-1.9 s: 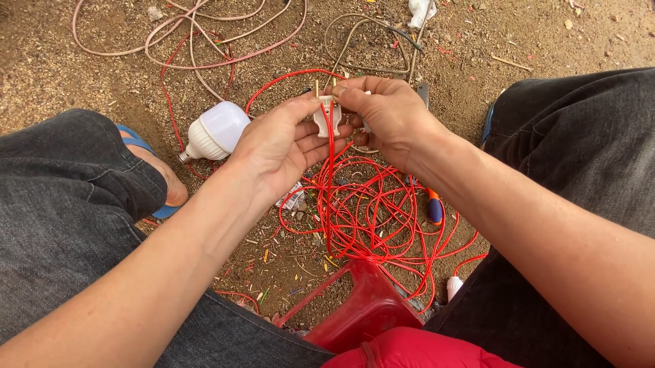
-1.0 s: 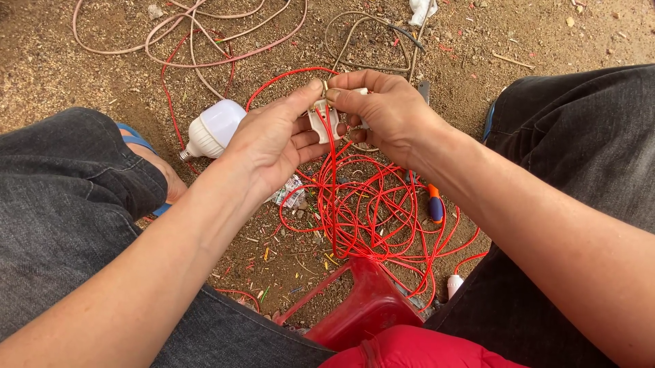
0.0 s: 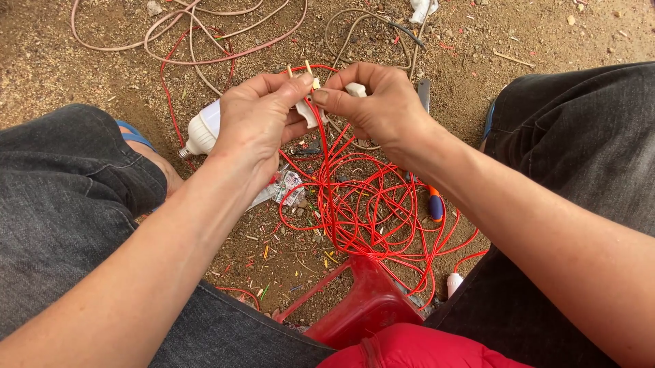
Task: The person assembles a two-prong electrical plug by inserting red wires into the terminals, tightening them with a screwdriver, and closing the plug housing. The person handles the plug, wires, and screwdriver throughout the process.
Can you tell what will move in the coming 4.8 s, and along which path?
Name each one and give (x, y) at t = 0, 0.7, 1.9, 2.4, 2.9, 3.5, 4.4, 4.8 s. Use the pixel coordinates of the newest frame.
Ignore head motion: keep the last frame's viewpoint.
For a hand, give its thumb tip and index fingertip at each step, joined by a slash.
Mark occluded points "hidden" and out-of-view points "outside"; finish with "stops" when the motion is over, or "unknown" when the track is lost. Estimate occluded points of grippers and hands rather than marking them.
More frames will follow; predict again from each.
white plug body with brass prongs: (310, 109) (313, 116) (322, 117) (328, 116) (328, 119) (339, 129) (355, 127) (341, 114)
white plug cover half: (355, 91) (354, 95) (357, 100) (374, 98) (384, 116) (393, 136) (383, 144) (371, 131)
long red electrical wire: (354, 208) (356, 208) (358, 208) (359, 208) (360, 210) (372, 212) (371, 221) (359, 215)
left hand: (311, 74)/(296, 86) (314, 86)/(312, 80) (321, 86)/(318, 84) (322, 88)/(321, 86) (324, 95)/(321, 96) (344, 106)/(341, 107) (352, 100)/(357, 100) (334, 97)/(344, 85)
right hand: (313, 94)/(328, 95) (323, 103)/(330, 98) (332, 97)/(339, 94) (327, 96)/(334, 97) (341, 99)/(336, 105) (377, 114)/(378, 106) (360, 114)/(357, 110) (348, 98)/(352, 97)

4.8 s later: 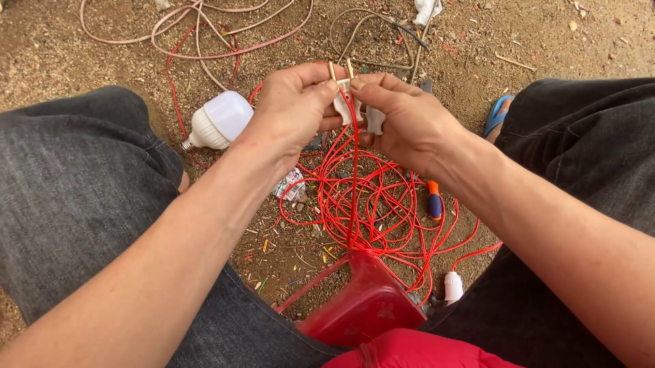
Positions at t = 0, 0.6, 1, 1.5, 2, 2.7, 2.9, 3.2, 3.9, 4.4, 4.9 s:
white plug body with brass prongs: (346, 102) (332, 99) (322, 76) (336, 62) (345, 101) (343, 106) (344, 108) (345, 110) (344, 109) (349, 110) (348, 104)
white plug cover half: (375, 120) (356, 116) (352, 111) (366, 101) (373, 113) (372, 113) (371, 118) (370, 117) (372, 119) (374, 118) (375, 113)
long red electrical wire: (360, 202) (349, 192) (344, 185) (356, 187) (359, 192) stops
left hand: (339, 85)/(350, 74) (322, 86)/(329, 69) (327, 86)/(327, 55) (336, 66)/(337, 48) (338, 87)/(350, 76) (339, 92)/(346, 86) (337, 96)/(342, 89) (339, 96)/(344, 93) (338, 98)/(338, 92) (347, 96)/(348, 90) (344, 86)/(337, 81)
right hand: (353, 86)/(357, 85) (335, 79)/(335, 81) (338, 73)/(335, 77) (351, 61)/(348, 56) (349, 81)/(356, 84) (345, 87)/(351, 80) (343, 87)/(350, 84) (348, 81)/(349, 89) (344, 85)/(351, 92) (347, 90)/(347, 88) (351, 81)/(356, 78)

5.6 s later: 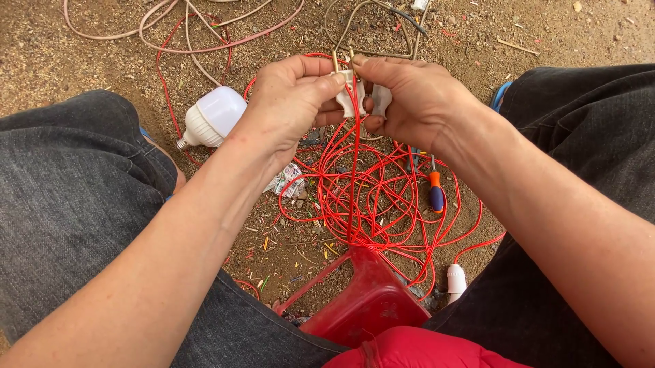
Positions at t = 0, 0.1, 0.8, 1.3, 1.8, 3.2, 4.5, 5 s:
white plug cover half: (381, 100) (380, 104) (390, 78) (389, 74) (385, 79) (387, 86) (388, 73) (384, 70)
left hand: (348, 75)/(345, 70) (346, 79)/(342, 75) (349, 94)/(349, 85) (350, 88)/(347, 79) (351, 90)/(338, 72) (347, 71)/(330, 57) (348, 71)/(348, 57) (346, 83)/(342, 70)
right hand: (350, 63)/(353, 64) (349, 66)/(358, 72) (354, 73)/(353, 71) (356, 68)/(354, 66) (358, 72)/(352, 67) (360, 53)/(358, 40) (353, 70)/(354, 47) (351, 80)/(358, 67)

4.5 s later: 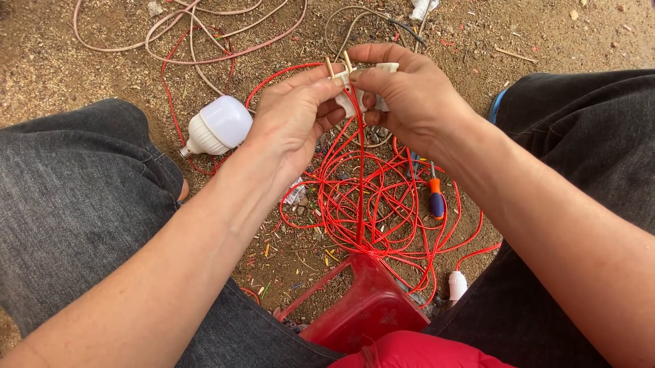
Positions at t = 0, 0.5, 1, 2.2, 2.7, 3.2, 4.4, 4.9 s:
white plug cover half: (385, 82) (381, 79) (376, 83) (352, 85) (353, 82) (356, 90) (352, 103) (353, 91)
left hand: (346, 80)/(346, 67) (344, 91)/(340, 79) (343, 89)/(339, 80) (341, 90)/(337, 76) (346, 87)/(341, 70) (348, 95)/(344, 77) (342, 81)/(342, 81) (339, 73)/(341, 63)
right hand: (350, 79)/(352, 57) (349, 89)/(356, 76) (381, 50)/(357, 59) (360, 69)/(352, 61) (360, 64)/(356, 56) (362, 73)/(354, 65) (355, 84)/(355, 80) (354, 71)/(349, 73)

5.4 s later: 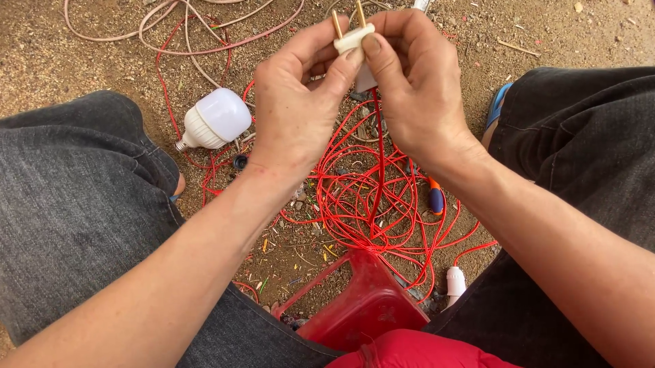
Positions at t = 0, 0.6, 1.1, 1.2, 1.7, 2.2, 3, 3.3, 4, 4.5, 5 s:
white plug body with brass prongs: (355, 43) (345, 34) (337, 35) (338, 45) (337, 85) (356, 89) (411, 104) (430, 85) (354, 47) (334, 47) (318, 66)
white plug cover half: (360, 56) (346, 47) (345, 47) (345, 55) (341, 89) (358, 92) (411, 107) (432, 87) (371, 44) (347, 43) (329, 61)
long red electrical wire: (372, 198) (371, 198) (371, 202) (370, 202) (381, 211) (402, 223) (436, 229) (434, 227) (381, 223) (363, 208) (354, 206)
left hand: (363, 51)/(351, 18) (348, 46)/(345, 31) (340, 47)/(344, 33) (341, 53)/(343, 38) (341, 55)/(340, 62) (350, 58)/(360, 54) (425, 73)/(414, 86) (458, 41)/(436, 64) (344, 1)/(366, 6) (325, 3)/outside (307, 29)/(303, 18)
right hand: (368, 39)/(364, 33) (361, 39)/(350, 26) (341, 68)/(324, 70) (342, 76)/(342, 96) (347, 106)/(352, 128) (372, 107)/(380, 114) (422, 112)/(404, 128) (431, 101)/(415, 116) (376, 69)/(354, 77) (356, 67)/(332, 72) (338, 80)/(319, 91)

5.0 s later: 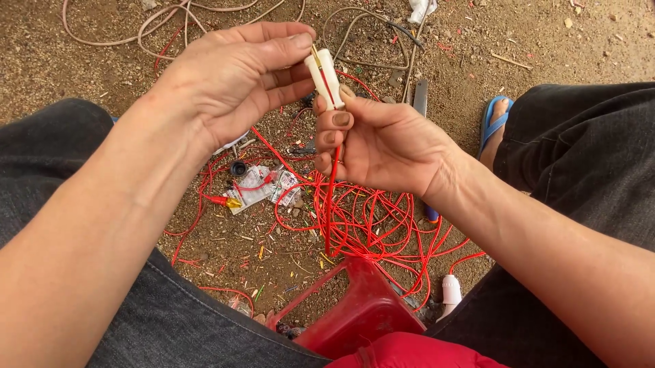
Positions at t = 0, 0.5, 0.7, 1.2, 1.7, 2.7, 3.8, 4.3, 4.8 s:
white plug body with brass prongs: (319, 81) (308, 104) (314, 75) (287, 54) (326, 87) (343, 119) (356, 62) (353, 60) (354, 55)
white plug cover half: (331, 77) (318, 102) (319, 78) (288, 65) (327, 91) (343, 126) (354, 73) (350, 72) (352, 67)
long red electrical wire: (353, 217) (348, 212) (344, 204) (322, 205) (338, 201) (356, 211) (369, 214) stops
left hand: (310, 46)/(306, 35) (302, 73)/(300, 66) (325, 61)/(324, 72) (294, 70)/(293, 74) (342, 100)/(336, 108) (352, 123)/(351, 125) (365, 83)/(363, 78) (369, 79)/(343, 91) (371, 84)/(339, 93)
right hand: (339, 95)/(320, 106) (320, 117)/(310, 127) (321, 94)/(312, 102) (298, 94)/(290, 90) (326, 64)/(326, 64) (360, 61)/(344, 86) (354, 86)/(352, 49) (366, 65)/(340, 47) (365, 63)/(343, 48)

